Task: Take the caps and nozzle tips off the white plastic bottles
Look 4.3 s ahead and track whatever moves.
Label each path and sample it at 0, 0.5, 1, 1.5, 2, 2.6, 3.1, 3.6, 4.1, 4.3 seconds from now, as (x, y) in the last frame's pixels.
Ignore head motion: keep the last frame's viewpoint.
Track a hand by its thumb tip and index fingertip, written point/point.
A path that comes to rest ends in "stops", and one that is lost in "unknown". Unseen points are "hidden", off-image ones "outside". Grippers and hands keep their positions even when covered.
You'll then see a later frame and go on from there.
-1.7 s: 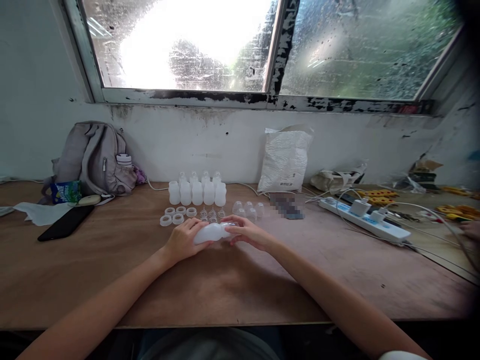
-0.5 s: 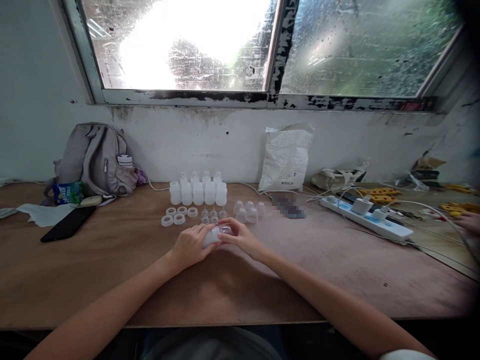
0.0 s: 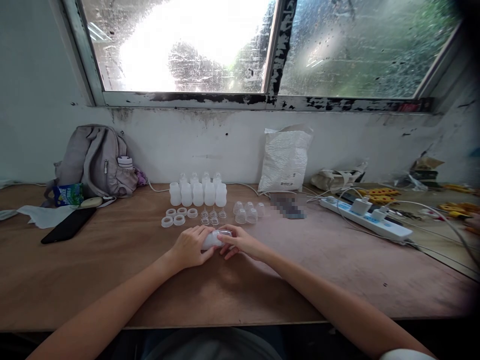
white plastic bottle: (207, 241) (206, 241) (204, 242) (207, 241) (206, 233) (211, 234) (221, 209) (235, 187) (230, 189) (229, 188)
left hand: (214, 247)/(216, 232) (212, 249)/(215, 236) (213, 251)/(215, 241) (213, 250)/(216, 234) (211, 225)/(211, 218) (217, 255)/(217, 229) (219, 246)/(208, 213) (227, 244)/(231, 228) (227, 248)/(225, 230) (227, 244)/(224, 230)
right hand: (219, 235)/(216, 233) (216, 238)/(214, 237) (216, 238)/(217, 239) (221, 245)/(220, 235) (226, 245)/(223, 229) (220, 245)/(217, 221) (223, 217)/(227, 201) (233, 190)/(236, 176) (229, 196)/(234, 183) (229, 197)/(233, 185)

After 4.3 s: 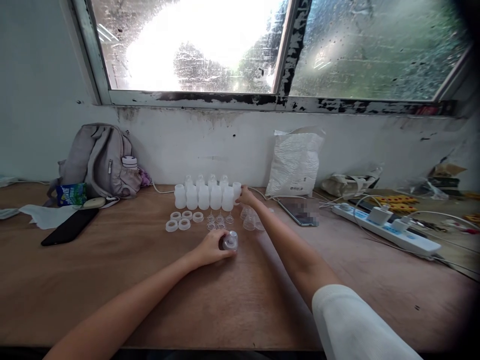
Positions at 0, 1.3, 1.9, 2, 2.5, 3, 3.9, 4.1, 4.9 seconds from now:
clear dome cap: (232, 238) (239, 246) (243, 240) (243, 240) (244, 247) (246, 249) (241, 240) (241, 243) (241, 245)
white screw collar ring: (229, 244) (234, 246) (237, 239) (235, 241) (239, 247) (240, 248) (233, 240) (236, 243) (235, 244)
left hand: (236, 253)/(233, 238) (238, 257)/(238, 240) (234, 242)/(235, 233) (237, 245)/(237, 241) (236, 247)/(239, 249) (235, 249)/(236, 251) (233, 242)/(235, 243) (233, 246)/(236, 247) (230, 244)/(231, 248)
right hand: (236, 201)/(240, 188) (236, 235)/(235, 243) (239, 233)/(239, 237) (237, 238)/(235, 234) (240, 232)/(238, 244) (240, 235)/(239, 245) (235, 242)/(230, 231) (236, 237)/(231, 238) (236, 239)/(232, 242)

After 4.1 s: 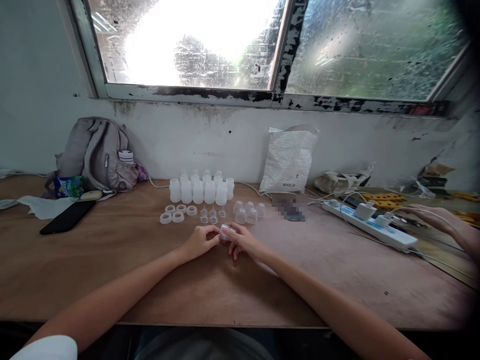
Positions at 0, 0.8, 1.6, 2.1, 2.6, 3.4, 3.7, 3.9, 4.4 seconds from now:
clear dome cap: (228, 233) (228, 235) (232, 235) (229, 231) (233, 232) (266, 216) (265, 218) stops
left hand: (221, 236)/(224, 237) (219, 235)/(220, 238) (224, 240)/(227, 224) (224, 238)/(222, 225) (222, 239)/(220, 229) (221, 230)/(217, 226) (219, 225)/(217, 226) (222, 230)/(218, 224) (222, 234)/(222, 224)
right hand: (224, 228)/(221, 229) (224, 230)/(221, 233) (227, 242)/(226, 230) (228, 232)/(225, 226) (233, 237)/(227, 227) (266, 222)/(269, 207) (265, 224)/(268, 209) (257, 209)/(259, 204) (226, 232)/(227, 231)

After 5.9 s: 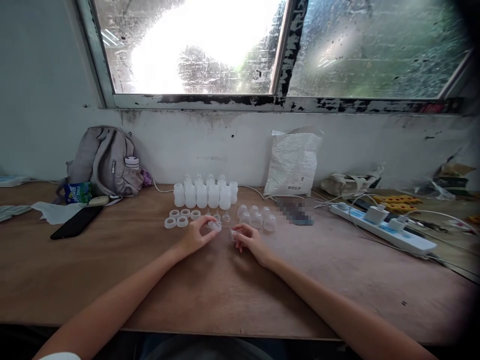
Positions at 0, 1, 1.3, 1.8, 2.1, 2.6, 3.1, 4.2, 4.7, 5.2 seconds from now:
white screw collar ring: (214, 226) (192, 223) stops
clear nozzle tip: (235, 235) (227, 223) stops
white plastic bottle: (222, 185) (222, 185) (222, 185) (222, 185) (222, 185) (222, 185) (224, 172) (221, 244) (228, 243) (223, 250)
clear dome cap: (222, 176) (222, 176) (222, 176) (222, 176) (222, 176) (222, 176) (231, 157) (245, 227) (249, 238) (251, 233)
white screw collar ring: hidden hidden hidden hidden hidden hidden (229, 161) (239, 232) (243, 240) (241, 241)
left hand: (217, 232)/(217, 222) (197, 225)/(195, 218) (198, 225)/(196, 216) (198, 225)/(201, 217) (198, 225)/(201, 215) (195, 220)/(199, 211) (200, 220)/(202, 208) (220, 248)/(231, 253) (223, 252)/(224, 238) (226, 258)/(228, 256)
right hand: (234, 234)/(234, 231) (228, 226)/(226, 219) (228, 226)/(227, 217) (263, 207)/(259, 204) (271, 213)/(268, 214) (225, 176)/(228, 172) (225, 159)/(231, 156) (238, 217)/(247, 230) (239, 225)/(242, 239) (251, 222)/(259, 237)

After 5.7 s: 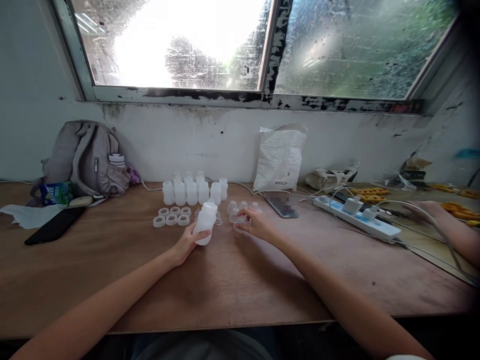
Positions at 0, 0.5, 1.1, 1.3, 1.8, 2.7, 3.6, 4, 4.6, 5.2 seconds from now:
white plastic bottle: (205, 225) (213, 234) (222, 243) (223, 250) (223, 252) (206, 240) (206, 241) (205, 241) (206, 238) (208, 228)
white screw collar ring: (210, 209) (229, 223) (235, 234) (237, 240) (237, 241) (225, 232) (225, 232) (225, 232) (227, 226) (226, 245)
clear nozzle tip: (212, 201) (236, 220) hidden hidden hidden (231, 229) (231, 229) (231, 229) (234, 223) (227, 240)
left hand: (210, 231)/(211, 224) (218, 244)/(216, 233) (221, 257)/(221, 236) (224, 265)/(225, 242) (227, 271)/(226, 258) (208, 248)/(213, 246) (208, 249)/(212, 247) (208, 250)/(212, 247) (208, 247)/(209, 245) (213, 241)/(210, 227)
right hand: (237, 225)/(238, 218) (228, 234)/(228, 218) (229, 223)/(233, 232) (230, 227)/(237, 237) (233, 228)/(241, 239) (229, 227)/(228, 228) (230, 226)/(228, 228) (230, 225)/(230, 231) (233, 225)/(231, 221) (225, 236)/(223, 222)

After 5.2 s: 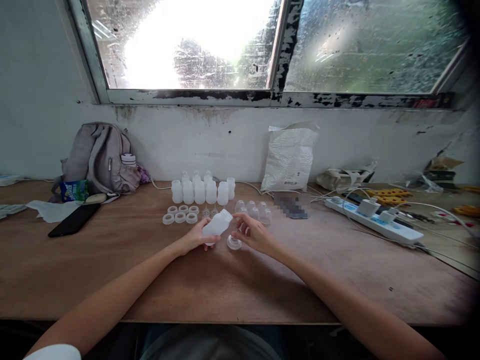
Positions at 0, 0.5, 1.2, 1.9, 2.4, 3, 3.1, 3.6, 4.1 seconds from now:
white plastic bottle: (217, 226) (225, 203) (219, 177) (218, 182) stops
white screw collar ring: (234, 243) (233, 242) (233, 242) (233, 242) (227, 242) (222, 242) stops
clear nozzle tip: (235, 238) (234, 238) (234, 238) (234, 238) (227, 238) stops
left hand: (221, 238)/(218, 225) (204, 214)/(216, 218) (211, 219)/(219, 225) (213, 222)/(220, 228) (221, 238)/(222, 231) (228, 249)/(228, 237) (228, 248)/(227, 238) (228, 251)/(225, 239) (227, 250)/(223, 240)
right hand: (233, 234)/(230, 220) (246, 200)/(245, 201) (224, 171)/(222, 172) (226, 176)/(220, 176) (226, 241)/(227, 237) (226, 241)/(226, 241) (225, 241)/(226, 241) (230, 242)/(226, 239) (232, 246)/(227, 241)

